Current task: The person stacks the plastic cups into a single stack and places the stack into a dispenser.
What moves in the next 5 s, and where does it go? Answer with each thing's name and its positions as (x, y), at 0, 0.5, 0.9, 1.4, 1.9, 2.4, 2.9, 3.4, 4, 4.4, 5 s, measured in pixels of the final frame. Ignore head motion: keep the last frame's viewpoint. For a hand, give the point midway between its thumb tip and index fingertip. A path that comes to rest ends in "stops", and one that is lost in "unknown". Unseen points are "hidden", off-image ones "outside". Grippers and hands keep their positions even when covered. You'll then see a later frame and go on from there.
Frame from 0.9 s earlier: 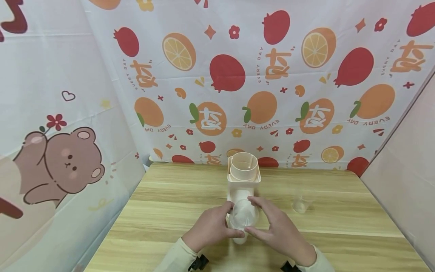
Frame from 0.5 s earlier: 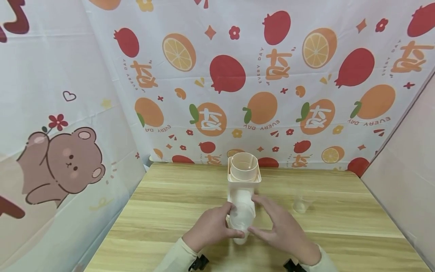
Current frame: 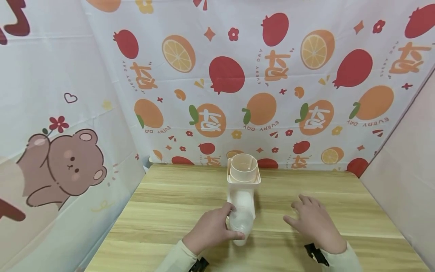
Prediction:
clear plastic cup: (300, 203) (300, 206) (296, 208) (293, 210) (286, 213) (277, 211) (274, 204) (265, 205) (251, 215) (247, 216) (246, 219)
left hand: (229, 226) (229, 226) (229, 226) (230, 221) (231, 221) (233, 223) (233, 224) (233, 227) (234, 228) (233, 231) (234, 233)
right hand: (276, 214) (279, 213) (275, 216) (275, 202) (272, 206) (263, 205) (259, 202) (250, 204) (238, 215) (236, 216) (235, 218)

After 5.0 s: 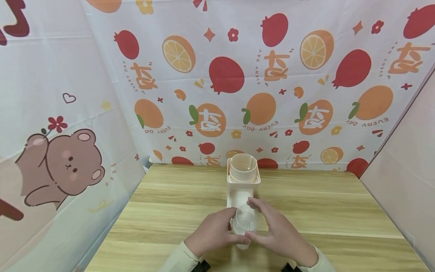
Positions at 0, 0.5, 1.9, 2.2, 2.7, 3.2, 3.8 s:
stack of clear plastic cups: (243, 232) (243, 231) (244, 228) (244, 220) (245, 192) (248, 160) (245, 157)
left hand: (234, 232) (234, 231) (222, 232) (223, 224) (225, 194) (225, 170) (228, 170)
right hand: (234, 218) (235, 218) (237, 232) (238, 225) (243, 198) (248, 171) (243, 171)

